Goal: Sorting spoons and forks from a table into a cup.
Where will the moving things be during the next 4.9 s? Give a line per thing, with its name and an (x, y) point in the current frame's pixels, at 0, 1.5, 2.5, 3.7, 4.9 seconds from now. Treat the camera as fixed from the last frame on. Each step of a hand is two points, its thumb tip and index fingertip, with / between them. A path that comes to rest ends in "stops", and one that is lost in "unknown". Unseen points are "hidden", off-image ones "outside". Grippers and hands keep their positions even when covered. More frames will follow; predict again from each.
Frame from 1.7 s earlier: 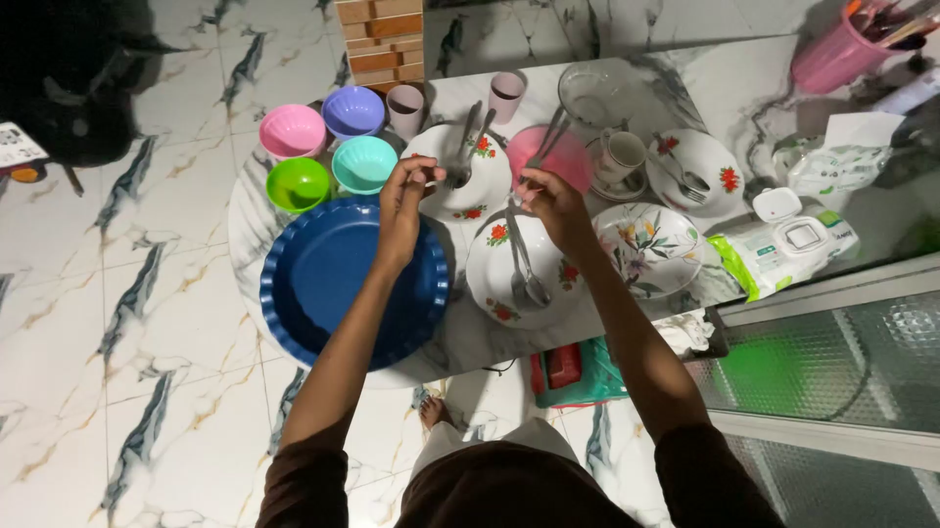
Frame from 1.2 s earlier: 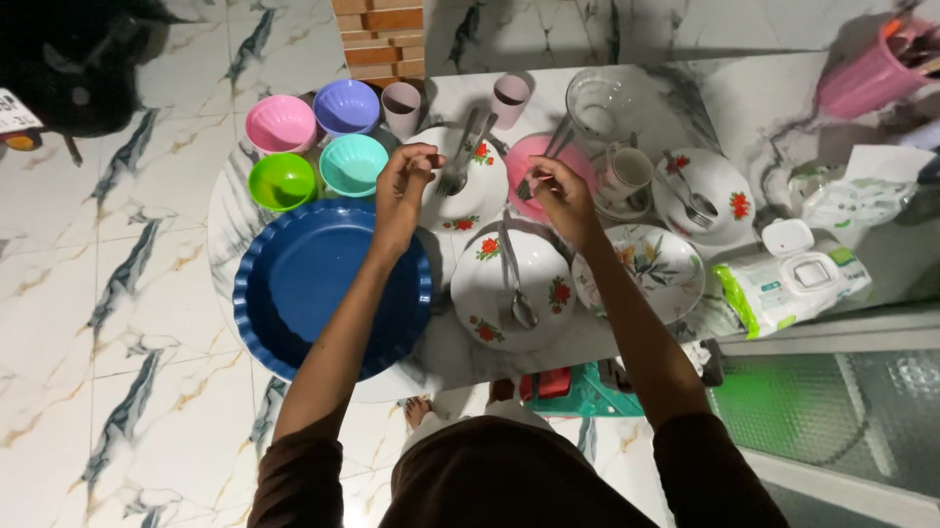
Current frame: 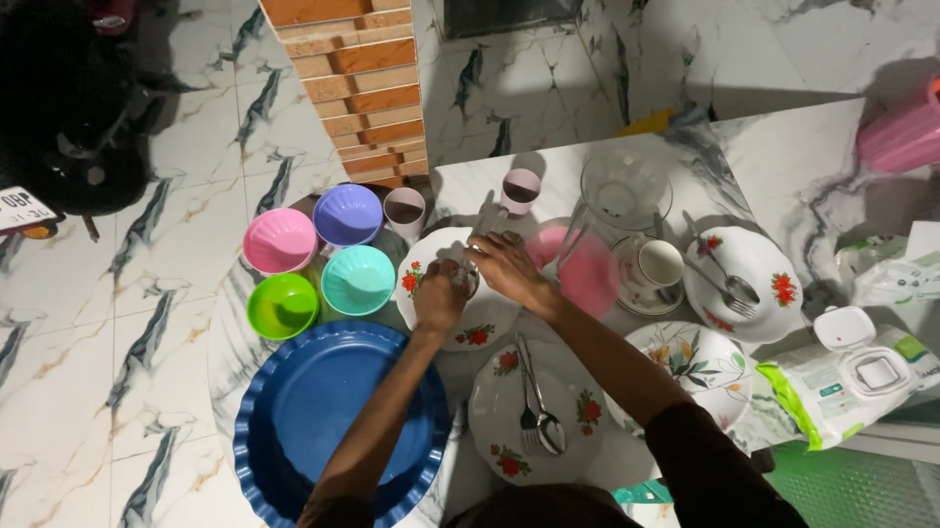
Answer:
metal fork: (479, 252) (490, 264) (592, 325) (696, 289) (658, 204)
left hand: (466, 284)/(455, 264) (465, 287)/(457, 278) (542, 344)/(547, 331) (658, 315)/(665, 294) (629, 223)/(625, 217)
right hand: (484, 264)/(467, 253) (486, 272)/(466, 265) (598, 328)/(590, 316) (736, 308)/(726, 293) (685, 207)/(673, 194)

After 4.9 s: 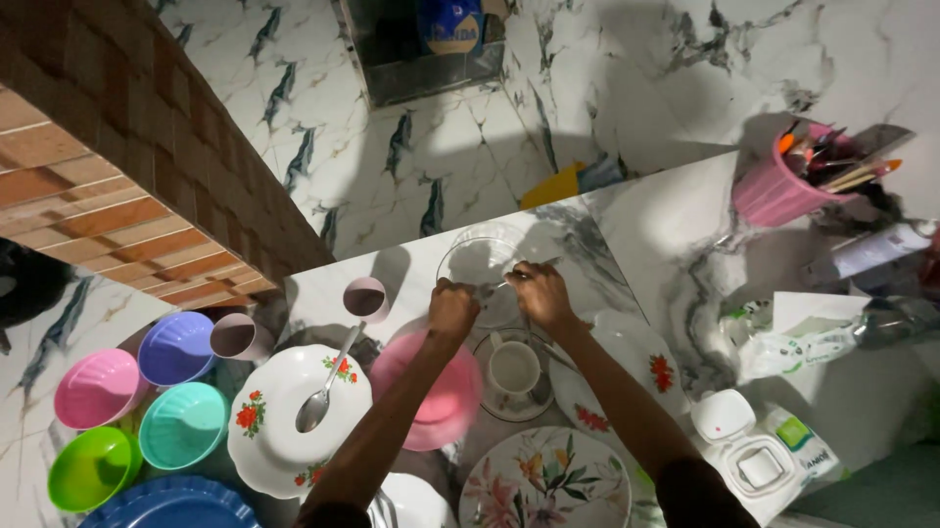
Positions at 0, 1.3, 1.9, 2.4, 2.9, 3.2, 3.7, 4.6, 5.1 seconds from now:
metal spoon: (331, 380) (331, 380) (331, 380) (331, 380) (331, 380) (331, 380) (331, 380) (314, 382) (304, 384)
left hand: (475, 304)/(471, 298) (482, 302)/(488, 285) (491, 353)/(486, 316) (406, 501)/(400, 455) outside outside outside (244, 466)/(241, 438) (282, 429)/(280, 412)
right hand: (519, 289)/(507, 275) (507, 288)/(504, 271) (514, 335)/(518, 300) (470, 466)/(475, 425) outside outside outside (262, 433)/(245, 413) (293, 393)/(275, 379)

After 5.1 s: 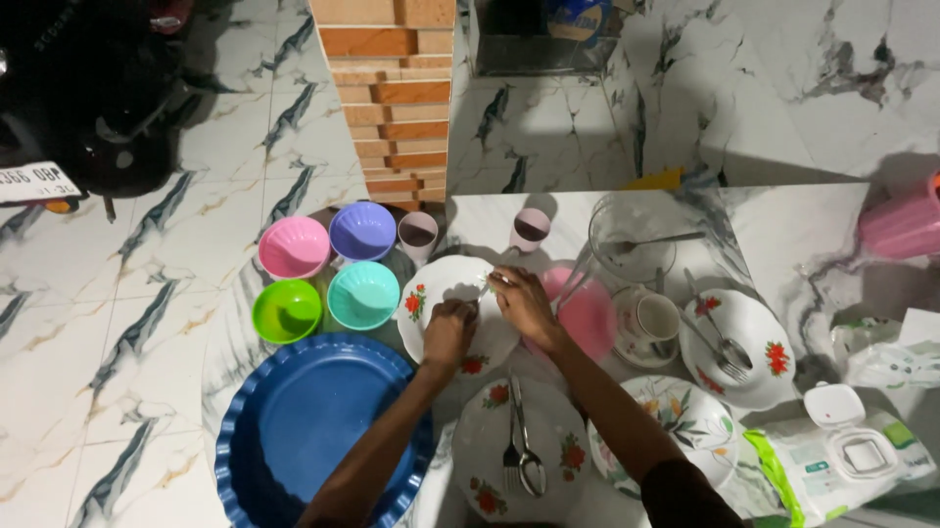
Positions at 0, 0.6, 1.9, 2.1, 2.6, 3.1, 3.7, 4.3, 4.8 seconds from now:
metal spoon: (479, 296) (483, 293) (508, 291) (522, 299) (585, 314) (666, 316) (676, 274) (648, 248) (646, 251)
left hand: (475, 323)/(474, 310) (475, 318)/(473, 311) (482, 327)/(478, 295) (494, 338)/(492, 304) (552, 353)/(558, 316) (638, 342)/(645, 311) (652, 287)/(662, 258) (625, 266)/(622, 243) (621, 263)/(619, 247)
right hand: (498, 293)/(487, 278) (493, 287)/(484, 275) (539, 307)/(529, 295) (560, 323)/(549, 307) (628, 342)/(625, 332) (716, 343)/(713, 339) (720, 282)/(714, 274) (678, 251)/(672, 238) (672, 252)/(667, 241)

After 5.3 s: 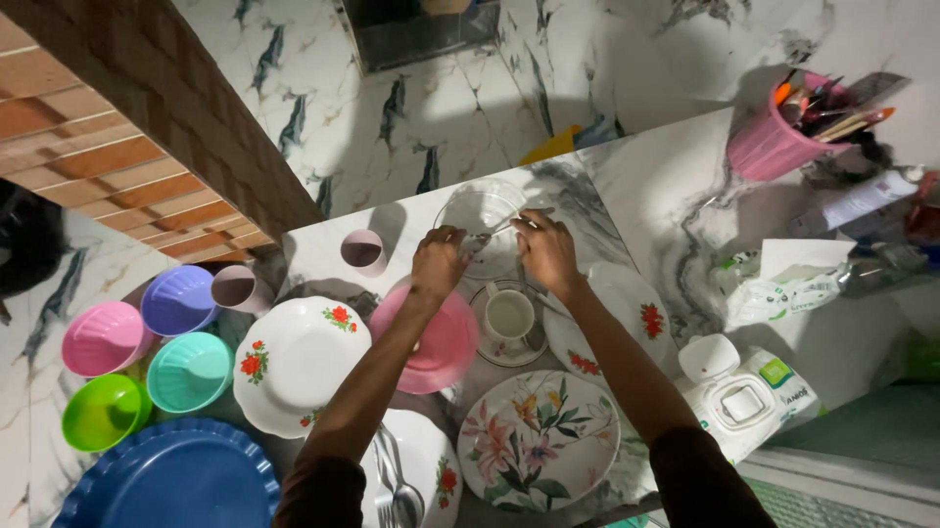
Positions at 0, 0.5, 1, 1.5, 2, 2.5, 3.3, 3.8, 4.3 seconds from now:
metal spoon: (399, 478) (399, 478) (399, 478) (399, 478) (399, 478) (399, 478) (399, 478) (374, 458) (367, 461)
left hand: (470, 255)/(463, 231) (455, 279)/(447, 245) (363, 398)/(350, 360) outside outside outside/(318, 514) (347, 451)/(367, 430) (342, 458)/(353, 445) (322, 472)/(330, 465)
right hand: (521, 237)/(513, 223) (507, 273)/(503, 246) (439, 375)/(429, 346) outside outside outside (363, 517)/(379, 493) (381, 503)/(391, 487) (379, 512)/(383, 485)

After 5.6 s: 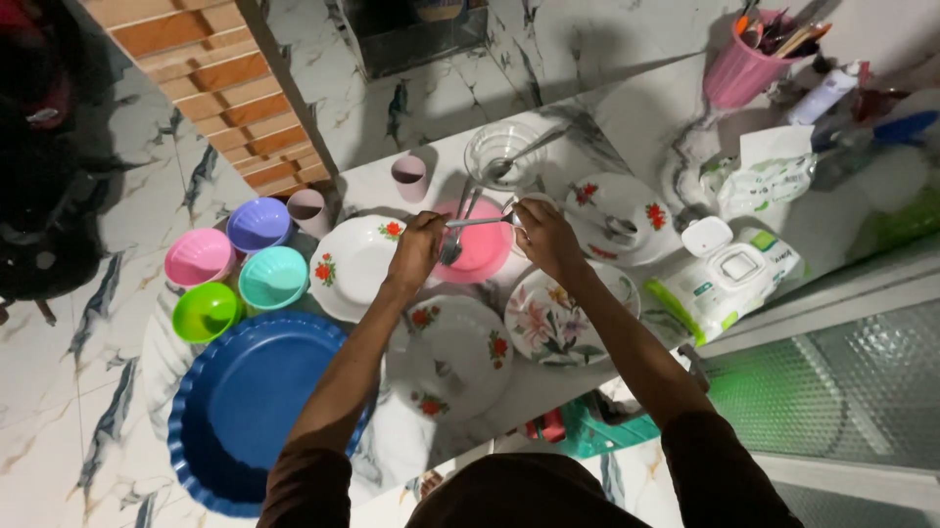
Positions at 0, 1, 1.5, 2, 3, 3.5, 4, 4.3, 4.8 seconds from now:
metal spoon: (485, 221) (485, 148) (478, 162) stops
left hand: (437, 234)/(450, 214) (455, 147)/(461, 137) (456, 152)/(457, 146) (461, 156)/(459, 145) (467, 164)/(462, 141) (445, 219)/(441, 191) (419, 288)/(413, 262) (407, 326)/(403, 299) (403, 341)/(407, 316)
right hand: (518, 230)/(514, 204) (513, 148)/(505, 129) (504, 165)/(497, 150) (506, 164)/(499, 147) (518, 163)/(514, 135) (513, 216)/(506, 185) (497, 287)/(492, 256) (488, 324)/(484, 292) (453, 373)/(451, 343)

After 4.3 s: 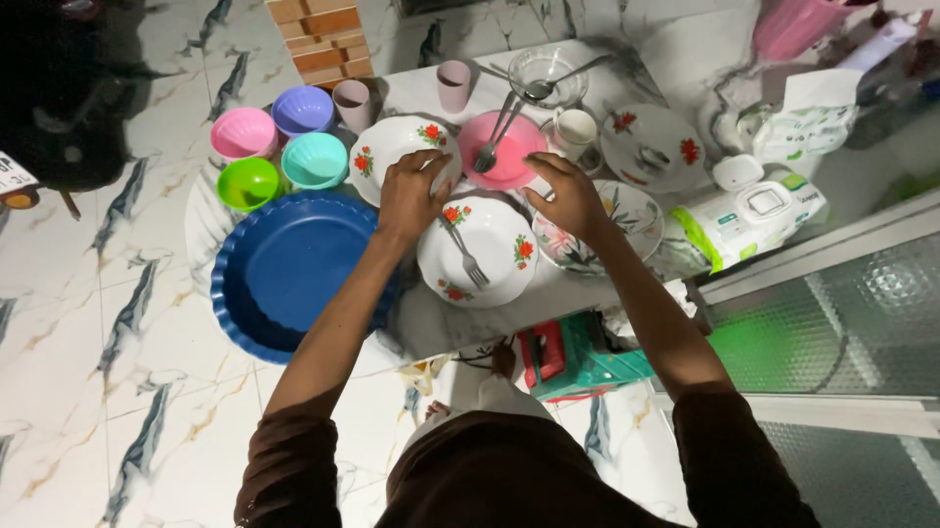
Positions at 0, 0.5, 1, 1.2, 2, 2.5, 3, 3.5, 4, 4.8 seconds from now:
metal fork: (464, 251) (464, 251) (462, 240) (461, 242) (458, 244) (464, 224) (493, 162) (519, 115) (527, 82) (509, 94)
left hand: (450, 185)/(449, 157) (439, 211)/(445, 188) (440, 219)/(452, 202) (441, 217)/(454, 205) (440, 225)/(451, 222) (436, 207)/(443, 205) (461, 153)/(466, 147) (494, 106)/(503, 91) (501, 65)/(509, 54) (496, 62)/(500, 56)
right hand: (525, 192)/(526, 159) (484, 243)/(484, 214) (469, 264)/(472, 238) (467, 268)/(472, 245) (472, 268)/(472, 253) (488, 238)/(488, 221) (528, 158)/(526, 139) (567, 98)/(568, 78) (576, 65)/(576, 49) (548, 75)/(549, 66)

